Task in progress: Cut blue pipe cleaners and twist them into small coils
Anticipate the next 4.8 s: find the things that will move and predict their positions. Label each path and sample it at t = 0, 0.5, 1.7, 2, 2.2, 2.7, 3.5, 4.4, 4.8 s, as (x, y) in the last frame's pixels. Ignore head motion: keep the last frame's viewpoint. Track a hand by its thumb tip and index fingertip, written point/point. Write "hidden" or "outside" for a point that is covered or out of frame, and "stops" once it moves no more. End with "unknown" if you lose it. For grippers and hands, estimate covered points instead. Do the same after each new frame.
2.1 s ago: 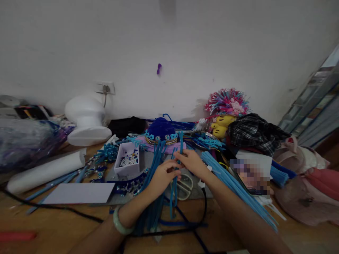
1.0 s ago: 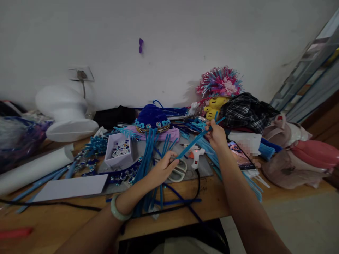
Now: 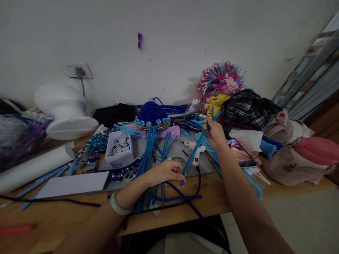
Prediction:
light blue pipe cleaner: (197, 148) (195, 148) (198, 145) (198, 144) (200, 142) (187, 160) (170, 143) (149, 144) (153, 144)
light blue pipe cleaner: (198, 146) (194, 153) (199, 149) (200, 146) (202, 142) (189, 164) (165, 138) (140, 137) (140, 136)
left hand: (187, 179)/(183, 177) (186, 174)/(184, 171) (186, 174)/(184, 173) (187, 171)/(184, 178) (187, 165)/(181, 175) (188, 166)/(188, 173) (167, 146)/(168, 150) (142, 132)/(142, 131) (152, 137)/(150, 135)
right hand: (208, 115)/(205, 123) (206, 117)/(203, 124) (213, 114)/(208, 122) (218, 113)/(212, 123) (219, 114)/(213, 123) (191, 123)/(193, 134) (189, 125)/(186, 129) (162, 150)/(163, 151) (163, 151)/(160, 151)

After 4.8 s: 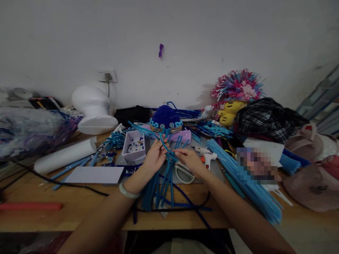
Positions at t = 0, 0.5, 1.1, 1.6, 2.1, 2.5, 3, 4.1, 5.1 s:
light blue pipe cleaner: (165, 146) (164, 143) (166, 148) (164, 148) (173, 136) (169, 143) (188, 115) (179, 142) (179, 142)
light blue pipe cleaner: (155, 137) (154, 138) (156, 142) (155, 139) (155, 139) (154, 142) (161, 137) (178, 175) (179, 176)
left hand: (165, 139)/(163, 137) (160, 136)/(159, 140) (162, 138)/(162, 141) (155, 135)/(156, 137) (159, 134)/(162, 133) (160, 136)/(163, 137) (174, 143)/(178, 153) (178, 148)/(174, 154) (179, 150)/(175, 156)
right hand: (175, 153)/(172, 154) (178, 160)/(179, 163) (171, 161)/(173, 163) (171, 161)/(174, 160) (176, 151)/(177, 152) (171, 161)/(174, 164) (186, 144)/(190, 150) (177, 153)/(179, 156) (179, 156)/(181, 159)

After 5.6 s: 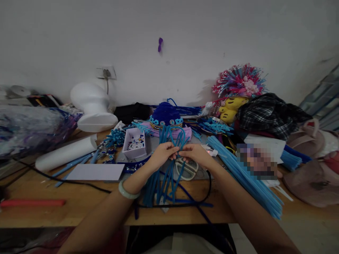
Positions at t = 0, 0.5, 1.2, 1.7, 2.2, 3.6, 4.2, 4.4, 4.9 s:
light blue pipe cleaner: (181, 139) (179, 140) (166, 146) (165, 145) (165, 143) (161, 145) (161, 146) (157, 146) (155, 149)
light blue pipe cleaner: (180, 173) (180, 174) (179, 177) (179, 177) (181, 176) (182, 169) (186, 157) (194, 154) (192, 176)
white-handled scissors: (184, 167) (184, 167) (184, 167) (184, 167) (184, 167) (184, 167) (186, 164) (196, 155) (200, 154)
left hand: (181, 148)/(176, 153) (175, 142)/(176, 146) (157, 130)/(161, 127) (157, 132)/(158, 128) (154, 130)/(156, 128) (149, 129)/(150, 127) (149, 130)/(149, 128) (146, 130)/(147, 128) (148, 129)/(151, 128)
right hand: (179, 154)/(181, 156) (177, 156)/(180, 155) (172, 165)/(172, 161) (171, 160)/(171, 159) (173, 157)/(173, 158) (180, 158)/(179, 157) (191, 167)/(195, 164) (201, 159)/(203, 158) (206, 155)/(205, 148)

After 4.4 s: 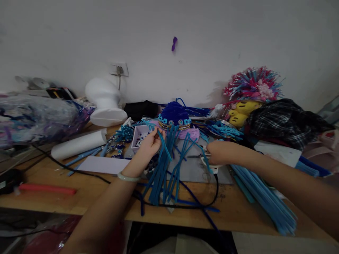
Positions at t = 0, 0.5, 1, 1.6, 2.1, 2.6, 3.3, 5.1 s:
light blue pipe cleaner: (165, 145) (163, 148) (167, 146) (170, 145) (186, 142) (191, 145) (196, 145) (179, 179)
light blue pipe cleaner: (205, 157) (202, 179) (202, 179) (202, 179) (202, 179) (202, 179) (202, 179) (190, 142)
white-handled scissors: (208, 157) (214, 157) (193, 147) (194, 159) (207, 147) (213, 146) (217, 144) (198, 155)
left hand: (156, 128)/(157, 127) (158, 127)/(161, 127) (168, 129)/(170, 127) (172, 132)/(174, 134) (190, 149)/(191, 151) (193, 157)/(194, 165) (195, 160)/(192, 165) (183, 173)/(179, 179)
right hand: (210, 162)/(212, 161) (216, 158)/(215, 151) (189, 150)/(186, 153) (188, 154)/(183, 167) (200, 142)/(190, 149) (203, 139)/(196, 149) (206, 138)/(199, 145) (199, 157)/(197, 155)

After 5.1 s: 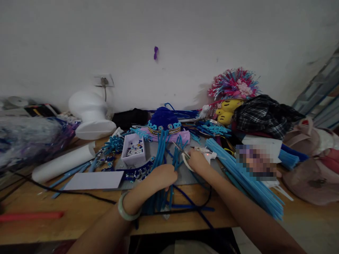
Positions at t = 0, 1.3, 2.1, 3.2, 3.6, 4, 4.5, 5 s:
light blue pipe cleaner: (180, 145) (200, 138) (173, 160) (186, 161) (181, 168) (180, 164) stops
white-handled scissors: (186, 157) (205, 140) (181, 154) (198, 143) (196, 146) (194, 146) (193, 148) (191, 151)
left hand: (177, 177)/(172, 184) (176, 147)/(181, 147) (178, 148)/(177, 151) (183, 151)/(186, 160) (184, 152)/(188, 166) (184, 153)/(183, 169) (183, 153)/(180, 171) (183, 153)/(180, 172)
right hand: (191, 158)/(189, 156) (196, 143)/(198, 141) (173, 165)/(178, 158) (188, 147)/(196, 143) (184, 150)/(195, 145) (184, 152)/(195, 145) (183, 153)/(195, 146) (183, 153)/(192, 148)

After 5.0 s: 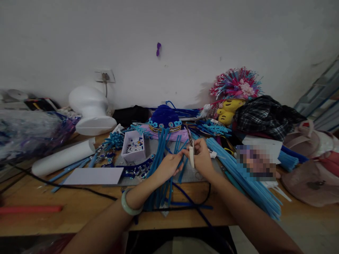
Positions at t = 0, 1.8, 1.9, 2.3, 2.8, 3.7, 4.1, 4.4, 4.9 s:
light blue pipe cleaner: (182, 162) (201, 153) (202, 153) (215, 146) (189, 153) (168, 146) (165, 148) stops
white-handled scissors: (191, 150) (217, 134) (217, 134) (218, 133) (212, 137) (190, 149) (183, 157) stops
left hand: (183, 151)/(180, 170) (192, 168)/(192, 171) (193, 170)/(193, 172) (193, 168)/(191, 169) (193, 164)/(186, 149) (156, 134)/(158, 136) (157, 132)/(157, 135) (155, 132)/(154, 133) (154, 132)/(158, 131)
right hand: (183, 152)/(192, 147) (206, 133)/(213, 133) (206, 133)/(212, 134) (209, 131)/(215, 133) (201, 137)/(209, 138) (181, 152)/(188, 150) (175, 161)/(178, 160) stops

